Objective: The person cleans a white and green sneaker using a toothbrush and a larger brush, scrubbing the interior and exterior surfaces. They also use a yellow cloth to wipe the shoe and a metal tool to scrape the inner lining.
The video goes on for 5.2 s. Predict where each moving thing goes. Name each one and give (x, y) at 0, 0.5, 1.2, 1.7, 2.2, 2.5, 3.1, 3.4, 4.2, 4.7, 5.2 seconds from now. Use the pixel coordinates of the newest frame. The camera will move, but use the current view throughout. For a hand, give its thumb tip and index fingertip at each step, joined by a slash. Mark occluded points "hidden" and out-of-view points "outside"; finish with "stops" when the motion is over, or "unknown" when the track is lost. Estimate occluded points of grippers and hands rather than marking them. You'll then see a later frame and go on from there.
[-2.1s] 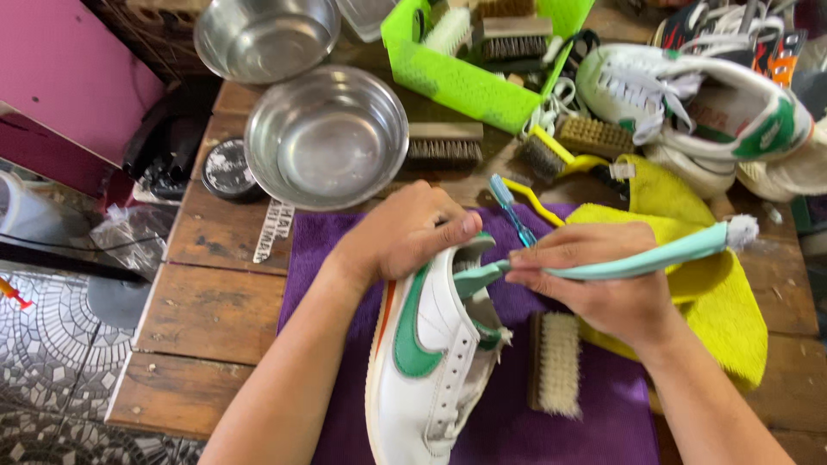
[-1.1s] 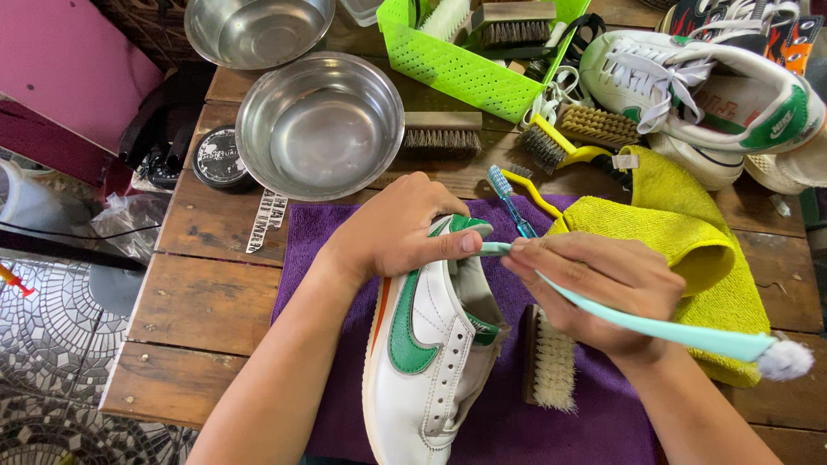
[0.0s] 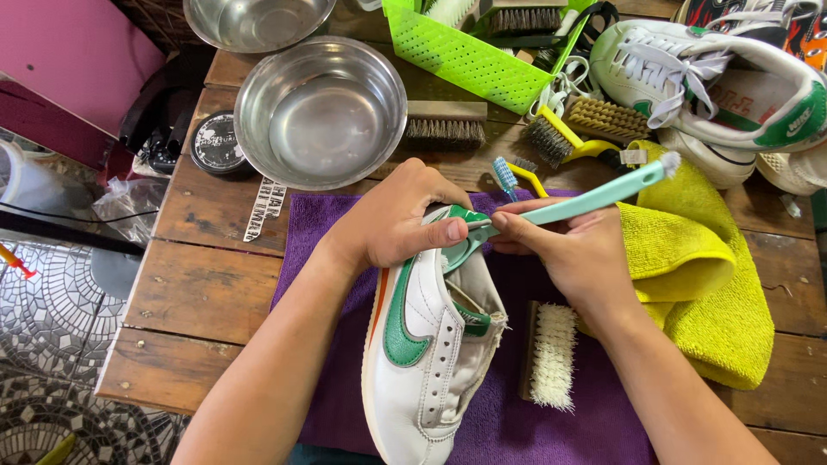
left hand: (480, 237)/(433, 231) (462, 214)/(421, 223) (470, 203)/(410, 215) (473, 202)/(414, 222) (472, 203)/(415, 223) (479, 208)/(418, 226) (487, 213)/(432, 238) (460, 201)/(414, 220) (463, 214)/(464, 238) (467, 219)/(470, 234) (474, 219)/(434, 233)
right hand: (494, 223)/(503, 215) (719, 143)/(675, 173) (541, 270)/(540, 250) (499, 258)/(536, 278) (493, 237)/(530, 270) (492, 255)/(532, 284) (481, 242)/(509, 270) (546, 242)/(566, 263) (377, 121)/(400, 123) (385, 123)/(408, 126) (471, 137)/(485, 119)

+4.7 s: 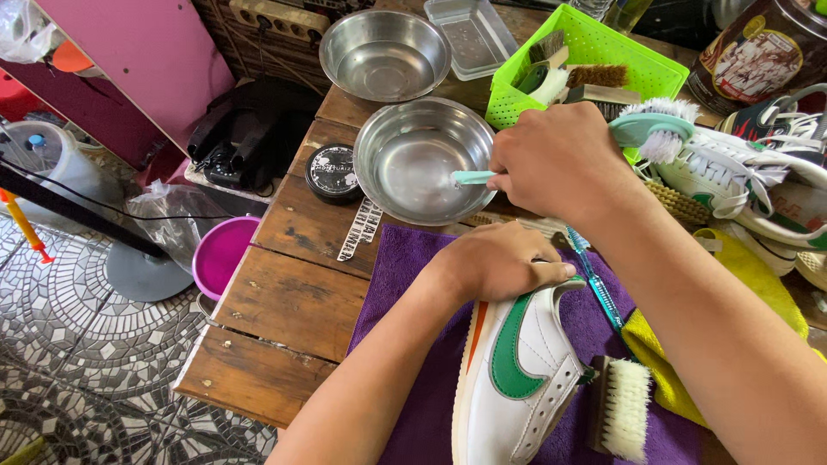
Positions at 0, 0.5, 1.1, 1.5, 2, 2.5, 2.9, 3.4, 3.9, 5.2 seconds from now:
left hand: (574, 272)/(559, 285) (580, 273)/(526, 280) (553, 238)/(555, 245) (592, 247)/(560, 258) (577, 224)/(570, 244) (603, 257)/(575, 266) (579, 246)/(566, 259) (582, 231)/(576, 248) (566, 270)/(577, 279) (589, 279)/(544, 284)
right hand: (497, 179)/(515, 184) (588, 204)/(593, 190) (626, 283)/(628, 278) (641, 271)/(638, 266) (669, 269)/(671, 265) (639, 274)/(639, 268) (633, 272)/(638, 266) (677, 275)/(676, 273) (640, 314)/(640, 312) (583, 340)/(588, 321)

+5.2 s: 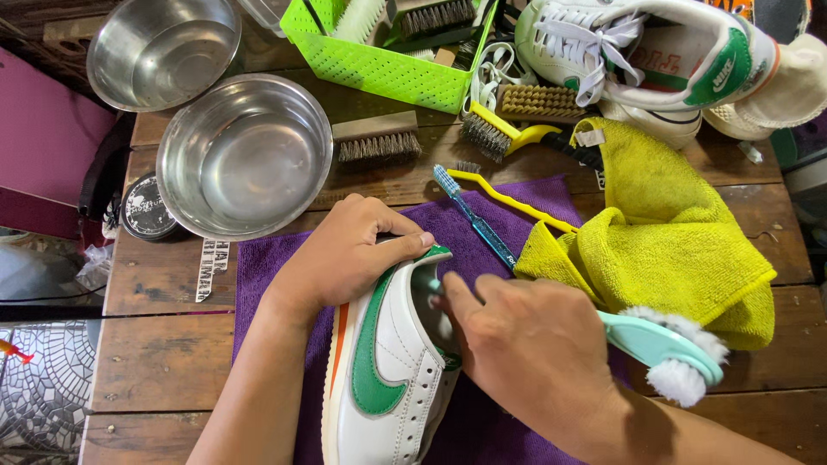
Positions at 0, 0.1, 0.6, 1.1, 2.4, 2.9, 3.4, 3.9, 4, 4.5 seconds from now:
left hand: (434, 241)/(384, 265) (434, 243)/(396, 271) (434, 244)/(399, 273) (430, 242)/(394, 268) (420, 244)/(426, 258) (426, 247)/(432, 255) (426, 247)/(434, 254) (415, 247)/(413, 262) (408, 248)/(376, 260) (391, 242)/(379, 265)
right hand: (446, 310)/(451, 285) (457, 318)/(463, 314) (457, 295)/(474, 304) (451, 272)/(466, 270) (437, 296)/(443, 272) (451, 297)/(458, 286) (473, 324)/(466, 308) (468, 328)/(468, 317) (503, 311)/(495, 296) (808, 218)/(739, 242)

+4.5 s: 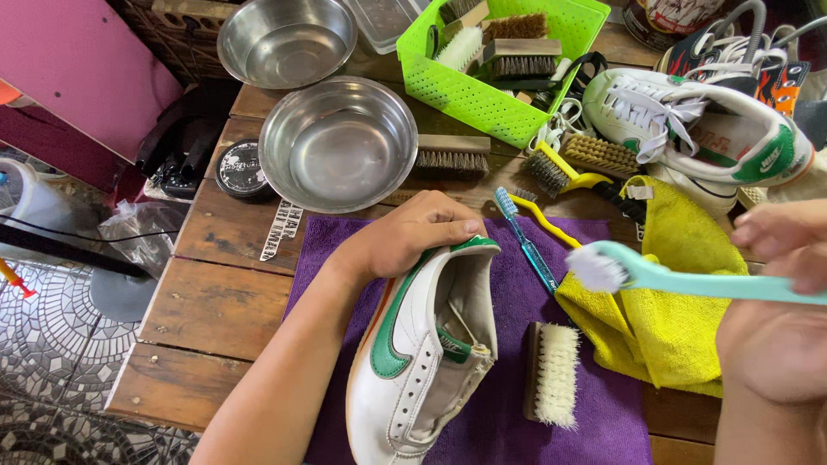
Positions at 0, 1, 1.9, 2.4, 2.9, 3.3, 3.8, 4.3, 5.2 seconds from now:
left hand: (481, 232)/(456, 254) (481, 214)/(431, 218) (494, 218)/(442, 232) (494, 219)/(437, 228) (492, 224)/(440, 228) (484, 227)/(435, 228) (471, 223)/(482, 250) (488, 223)/(437, 229) (488, 227)/(441, 236)
right hand: outside/(771, 293) (629, 320)/(600, 297) (579, 299)/(582, 283) (559, 281)/(559, 283) (566, 272)/(551, 275) (574, 282)/(552, 301) (538, 269)/(516, 291) (579, 291)/(561, 307) (561, 288)/(543, 303)

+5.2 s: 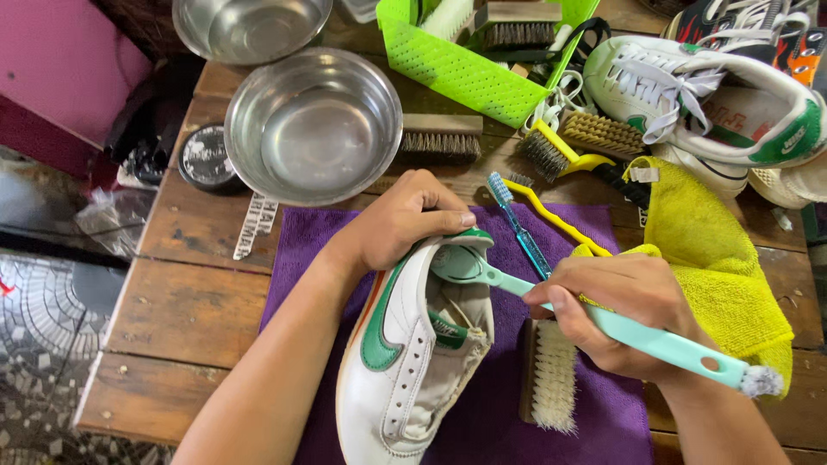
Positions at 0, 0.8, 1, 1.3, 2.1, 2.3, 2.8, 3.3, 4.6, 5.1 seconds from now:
left hand: (478, 222)/(426, 232) (475, 217)/(430, 237) (478, 218)/(420, 229) (479, 218)/(423, 227) (467, 187)/(470, 254) (466, 182)/(463, 259) (467, 206)/(462, 248) (460, 210)/(473, 245) (470, 240)/(464, 270) (467, 231)/(465, 265)
right hand: (560, 290)/(541, 304) (580, 291)/(562, 313) (549, 285)/(537, 304) (646, 279)/(618, 300) (538, 318)/(545, 320) (531, 303)/(511, 292) (511, 305)/(505, 268) (519, 268)/(496, 241) (492, 286)/(477, 266) (510, 270)/(500, 247)

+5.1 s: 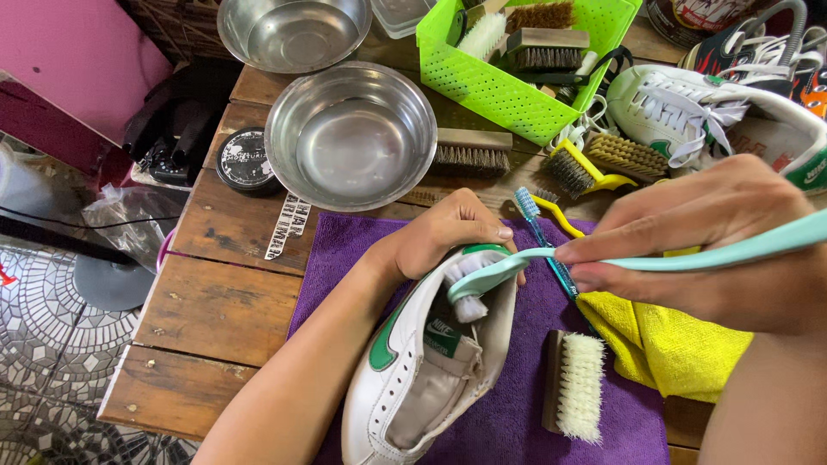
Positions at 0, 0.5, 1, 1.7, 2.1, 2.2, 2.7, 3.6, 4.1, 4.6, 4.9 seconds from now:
left hand: (514, 239)/(505, 272) (505, 211)/(455, 224) (512, 213)/(458, 223) (515, 216)/(461, 221) (525, 224)/(469, 233) (523, 224)/(469, 228) (525, 223)/(471, 231) (524, 226)/(463, 230) (504, 221)/(454, 221) (502, 207)/(504, 248) (501, 202)/(506, 252)
right hand: (566, 279)/(557, 256) (547, 245)/(552, 255) (581, 294)/(573, 309) (586, 276)/(576, 284) (593, 286)/(586, 299) (588, 280)/(581, 289) (620, 283)/(612, 300) (610, 291)/(600, 313) (697, 240)/(687, 228) (648, 302)/(611, 309) (573, 284)/(559, 300)

